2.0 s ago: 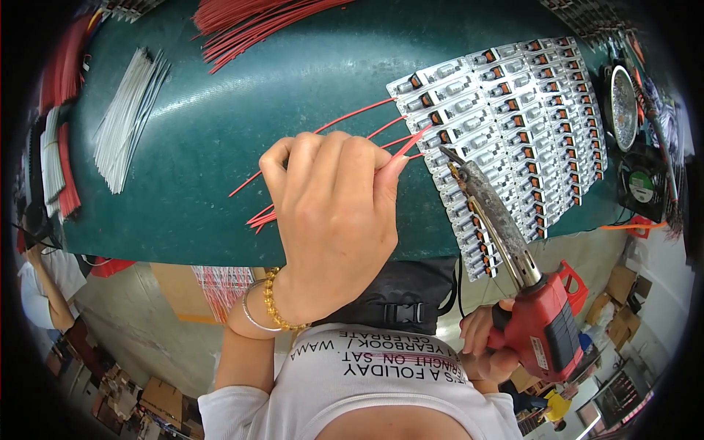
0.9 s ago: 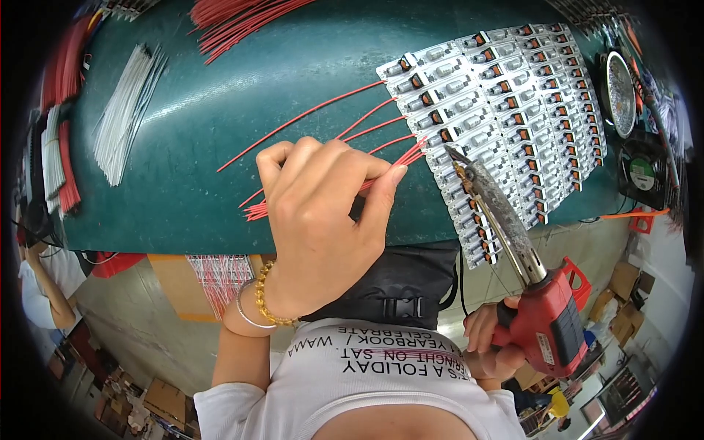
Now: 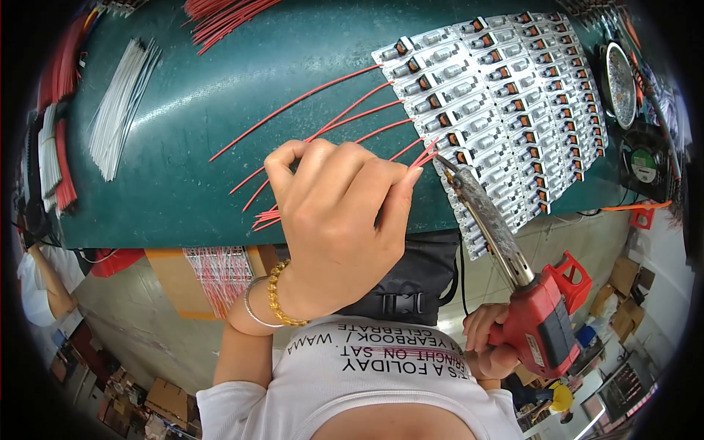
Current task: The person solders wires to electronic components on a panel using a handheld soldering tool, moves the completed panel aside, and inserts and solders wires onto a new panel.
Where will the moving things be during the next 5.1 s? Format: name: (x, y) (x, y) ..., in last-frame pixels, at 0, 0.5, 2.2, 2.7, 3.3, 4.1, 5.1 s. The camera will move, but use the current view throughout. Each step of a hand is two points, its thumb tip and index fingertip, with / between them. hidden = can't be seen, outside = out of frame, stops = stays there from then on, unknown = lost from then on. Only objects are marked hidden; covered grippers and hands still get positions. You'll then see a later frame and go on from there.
red soldering gun: (530, 297) (544, 301) (527, 310) (536, 311) (524, 314) (556, 288) (553, 287)
small bunch of red wires: (361, 192) (365, 195) hidden (376, 224) (379, 225) hidden hidden
small bunch of red wires: hidden hidden hidden hidden hidden outside (297, 1)
right hand: (495, 374)/(491, 301) (517, 373)/(504, 286) (491, 378)/(486, 310) (517, 380)/(505, 300) (499, 382)/(491, 315) (535, 344)/(528, 283) (531, 343)/(522, 286)

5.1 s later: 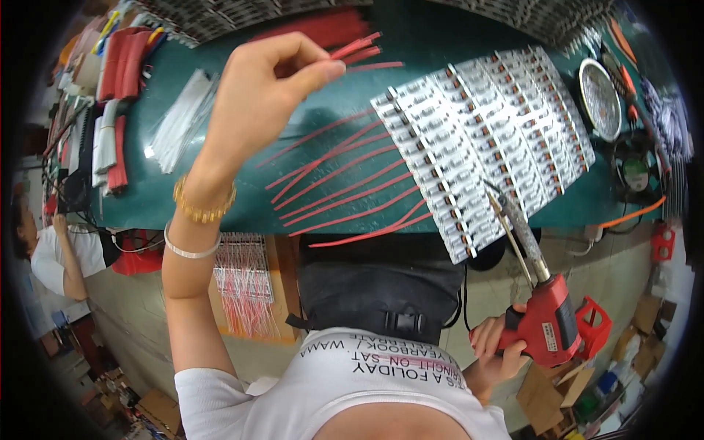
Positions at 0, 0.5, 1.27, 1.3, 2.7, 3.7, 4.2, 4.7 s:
red soldering gun: (544, 295) (520, 332) (525, 334) (525, 334) (526, 354) (537, 354) (516, 356) (520, 358)
small bunch of red wires: (321, 62) (375, 242) (375, 242) (376, 242) (405, 263) (410, 258) (414, 275) (412, 277)
left hand: (339, 75)/(328, 78) (389, 236)/(380, 239) (387, 235)/(379, 239) (387, 234)/(379, 237) (421, 257)/(412, 260) (418, 260)/(409, 261) (424, 271)/(416, 273) (422, 272)/(413, 275)
right hand: (523, 351)/(515, 298) (507, 393)/(498, 330) (505, 389)/(496, 329) (505, 390)/(497, 329) (501, 408)/(494, 348) (515, 412)/(508, 352) (497, 411)/(495, 355) (498, 406)/(495, 352)

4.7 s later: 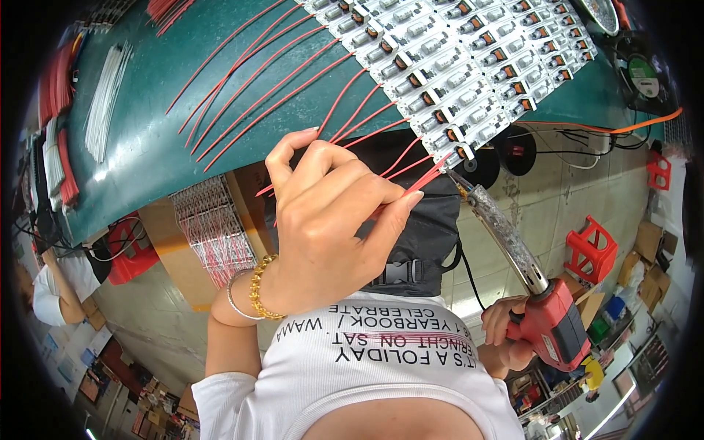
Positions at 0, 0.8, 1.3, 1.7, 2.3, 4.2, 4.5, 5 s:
red soldering gun: (543, 299) (542, 304) (571, 286) (586, 236) (591, 258) (588, 196) (572, 148) (552, 114)
small bunch of red wires: (387, 206) (389, 205) (387, 199) (193, 49) hidden hidden hidden hidden
small bunch of white wires: hidden hidden hidden hidden hidden (103, 102) (110, 89) (123, 62)
left hand: (400, 196)/(386, 202) (404, 195)/(393, 201) (398, 197)/(388, 198) (212, 47)/(202, 53) (383, 188)/(374, 157) (138, 98)/(125, 80) (126, 90)/(119, 78) (124, 60)/(125, 72)
right hand: (523, 363)/(512, 293) (524, 365)/(521, 297) (541, 361)/(536, 274) (567, 313)/(549, 237) (569, 331)/(555, 251) (568, 272)/(543, 171) (561, 213)/(502, 93) (553, 249)/(473, 104)

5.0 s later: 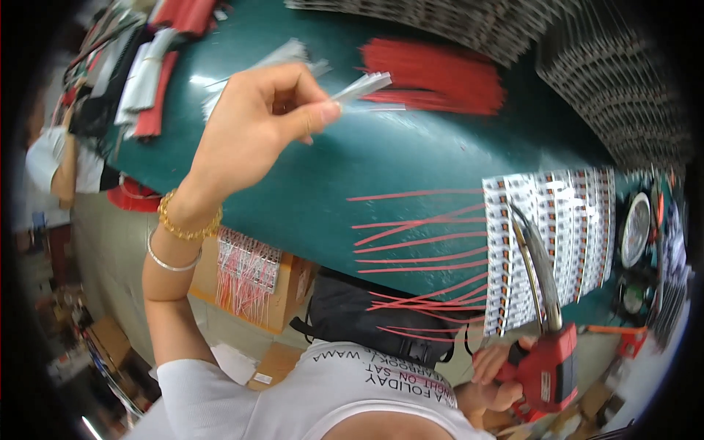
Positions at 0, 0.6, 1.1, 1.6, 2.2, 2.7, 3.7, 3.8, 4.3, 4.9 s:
red soldering gun: (548, 341) (542, 317) (550, 316) (552, 332) (536, 327) (544, 331) (539, 340) (538, 340) (548, 346) (527, 354)
small bunch of white wires: (324, 104) (418, 188) (418, 189) (420, 191) (426, 200) (427, 199) (429, 213) (429, 213) (428, 229) (431, 233)
left hand: (329, 108)/(318, 116) (435, 187)/(424, 185) (435, 186)/(422, 186) (436, 194)/(433, 190) (442, 198)/(429, 201) (443, 198)/(430, 199) (445, 216)/(437, 213) (444, 217)/(437, 212) (439, 232)/(436, 234) (449, 229)/(443, 232)
right hand: (516, 393)/(519, 317) (521, 393)/(514, 324) (511, 384)/(515, 320) (523, 401)/(525, 329) (499, 397)/(499, 338) (508, 397)/(513, 330) (504, 404)/(506, 340) (495, 407)/(502, 340) (517, 412)/(519, 342) (476, 413)/(489, 355)

